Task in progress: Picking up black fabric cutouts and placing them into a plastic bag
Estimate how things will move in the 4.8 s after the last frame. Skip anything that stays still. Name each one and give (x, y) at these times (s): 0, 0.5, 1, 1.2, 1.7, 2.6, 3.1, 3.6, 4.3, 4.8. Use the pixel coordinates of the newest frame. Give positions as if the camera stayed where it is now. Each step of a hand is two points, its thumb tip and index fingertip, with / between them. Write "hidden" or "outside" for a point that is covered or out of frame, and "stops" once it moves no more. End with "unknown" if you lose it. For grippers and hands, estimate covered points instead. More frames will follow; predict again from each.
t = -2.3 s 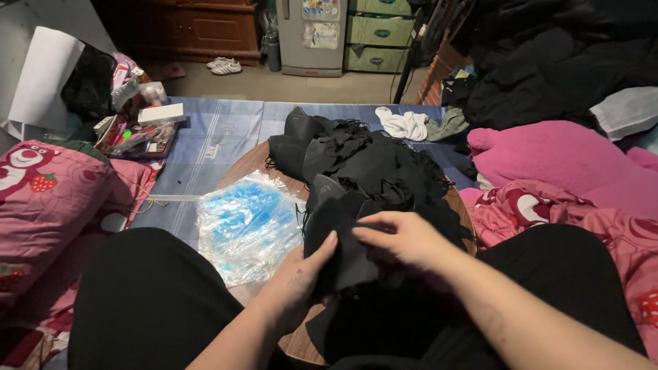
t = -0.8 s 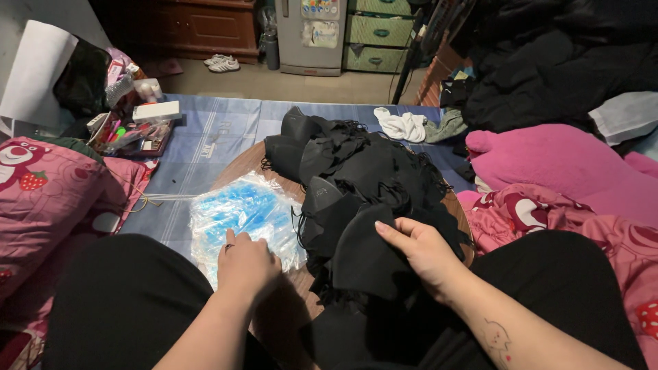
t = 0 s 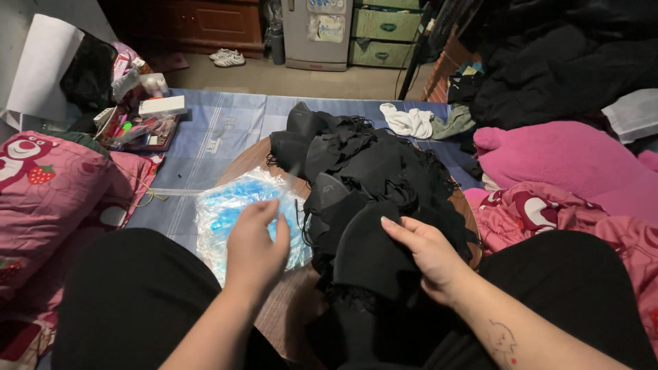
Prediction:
stack of black fabric cutouts: (372, 252) (360, 255) (349, 283) (346, 281) (342, 286) (359, 271) (368, 288) (379, 241) (384, 249) (369, 266)
clear plastic bag: (276, 200) (282, 189) (314, 206) (316, 201) (323, 207) (328, 219) (336, 247) (365, 194) (356, 155) (366, 182)
left hand: (283, 220)/(279, 202) (260, 216)/(263, 189) (320, 228)/(302, 202) (319, 228)/(323, 221) (311, 221)/(324, 225) (308, 233)/(318, 225) (320, 244)/(332, 232) (329, 209)/(330, 193) (390, 166)/(382, 191) (338, 171)/(355, 183)
right hand: (385, 220)/(380, 230) (375, 223)/(364, 225) (353, 260)/(330, 236) (351, 255)/(328, 233) (347, 260)/(330, 253) (358, 241)/(357, 240) (383, 265)/(372, 249) (390, 203)/(406, 204) (371, 208)/(379, 185) (363, 255)/(373, 239)

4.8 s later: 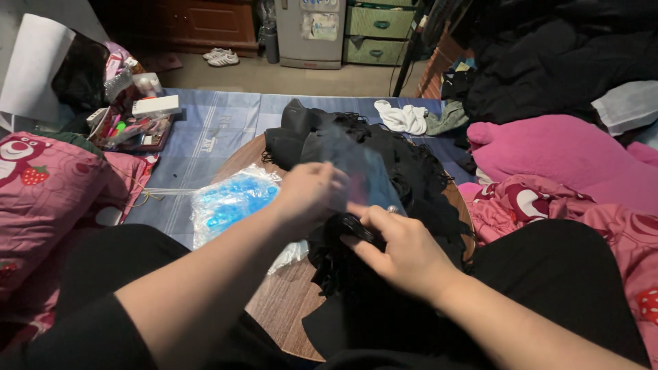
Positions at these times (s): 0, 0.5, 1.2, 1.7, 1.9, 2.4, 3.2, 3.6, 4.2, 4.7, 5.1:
stack of black fabric cutouts: (362, 257) (352, 266) (356, 278) (353, 278) (355, 282) (366, 276) (375, 237) (374, 212) (366, 233) (367, 235) (361, 233)
clear plastic bag: (358, 175) (309, 168) (332, 193) (330, 198) (336, 197) (339, 194) (367, 186) (373, 195) (368, 228) (372, 230) (364, 230)
left hand: (330, 164)/(347, 176) (320, 209)/(322, 209) (337, 240)/(339, 231) (331, 236)/(332, 239) (332, 240)/(337, 234) (348, 240)/(353, 224) (372, 252)/(379, 227) (404, 272)/(411, 249) (317, 221)/(308, 210) (333, 229)/(330, 239) (328, 224)/(335, 227)
right hand: (355, 246)/(365, 230) (360, 259)/(347, 230) (356, 270)/(354, 225) (357, 275)/(347, 232) (353, 275)/(351, 237) (367, 237)/(362, 236) (386, 212)/(375, 210) (399, 205)/(383, 214) (391, 208)/(385, 202) (380, 212)/(371, 201) (418, 195)/(406, 193)

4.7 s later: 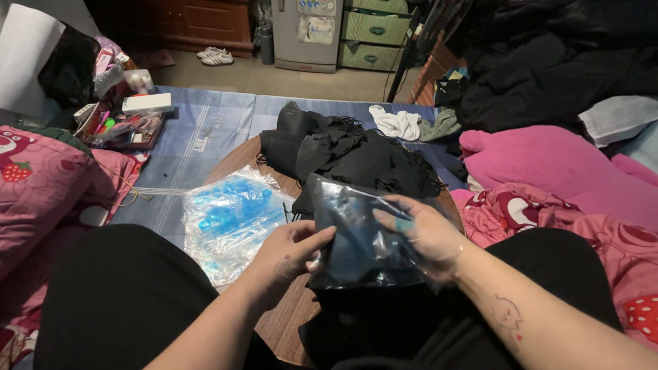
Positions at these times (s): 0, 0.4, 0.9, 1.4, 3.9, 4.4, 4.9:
stack of black fabric cutouts: (365, 238) (359, 236) (343, 215) (363, 229) hidden hidden hidden
clear plastic bag: (370, 234) (362, 233) (354, 211) (374, 217) hidden hidden hidden
left hand: (332, 232)/(328, 243) (327, 227)/(333, 230) (323, 231)/(332, 230) (313, 214)/(335, 227) (277, 207)/(298, 212) (276, 212)/(296, 216) (280, 213)/(301, 219)
right hand: (379, 216)/(370, 205) (416, 200)/(404, 198) (376, 222)/(366, 213) (405, 208)/(399, 193) outside/(655, 260) (628, 245)/(616, 237) unknown

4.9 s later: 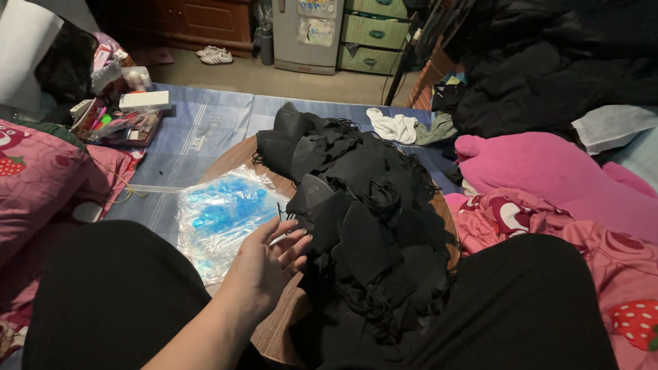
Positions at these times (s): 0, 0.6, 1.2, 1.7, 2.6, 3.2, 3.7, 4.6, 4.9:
pile of black fabric cutouts: (368, 221) (368, 221) (366, 218) (363, 215) (355, 199) stops
black fabric cutout: hidden hidden hidden (372, 229) (376, 238) (410, 219) (343, 275) (324, 255) (306, 251)
left hand: (272, 218)/(293, 223) (277, 222)/(296, 228) (284, 226)/(300, 233) (279, 225)/(295, 231) (290, 230)/(306, 240) (291, 226)/(307, 233) (320, 230)/(335, 254) (304, 234)/(322, 242) (288, 230)/(305, 233)

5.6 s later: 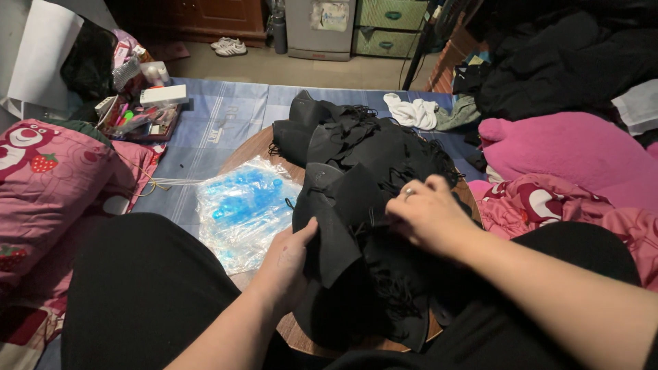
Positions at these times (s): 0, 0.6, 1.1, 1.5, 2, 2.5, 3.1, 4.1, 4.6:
black fabric cutout: (327, 238) (331, 253) (338, 251) (339, 252) (330, 240) (328, 239) (330, 242) (337, 243) (328, 250)
black fabric cutout: (409, 236) (366, 253) (363, 265) (364, 260) (345, 243) hidden hidden hidden hidden
black fabric cutout: hidden hidden hidden hidden hidden (405, 251) (401, 246) (433, 215) (367, 255)
left hand: (313, 222)/(329, 225) (340, 228)/(361, 248) (347, 237)/(365, 245) (346, 246)/(361, 246) (311, 227)/(319, 229) (315, 220)/(324, 227) (321, 223)/(325, 231) (323, 234)/(336, 236) (340, 242)/(354, 247)
right hand: (401, 223)/(395, 213) (359, 232)/(368, 226) (356, 233)/(370, 231) (359, 232)/(369, 223) (392, 228)/(391, 225) (381, 226)/(395, 206) (373, 227)/(397, 216) (427, 171)/(449, 168) (380, 232)/(372, 217)

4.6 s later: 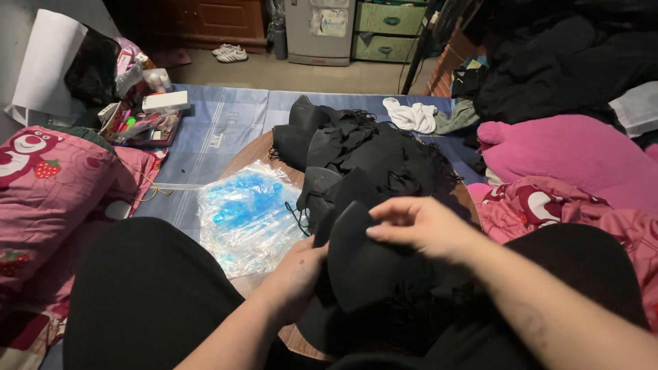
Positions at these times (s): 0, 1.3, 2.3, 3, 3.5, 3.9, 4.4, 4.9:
black fabric cutout: (325, 252) (337, 260) (328, 243) (331, 242) (336, 248) (326, 264) (333, 267) (340, 265)
black fabric cutout: (365, 257) (354, 267) (341, 246) hidden hidden hidden hidden hidden
black fabric cutout: hidden hidden hidden (415, 240) (420, 215) (359, 248) (354, 262) (354, 269)
left hand: (337, 244)/(352, 249) (340, 242)/(357, 250) (311, 227)/(314, 230) (310, 232)/(318, 229) (323, 236)/(335, 236) (338, 244)/(355, 243) (317, 218)/(358, 244) (346, 243)/(359, 249)
right hand: (378, 234)/(370, 219) (358, 242)/(360, 238) (377, 239)/(396, 208) (416, 223)/(428, 205) (424, 191)/(424, 175) (379, 227)/(377, 204) (361, 247)/(362, 230) (362, 251)/(359, 234)

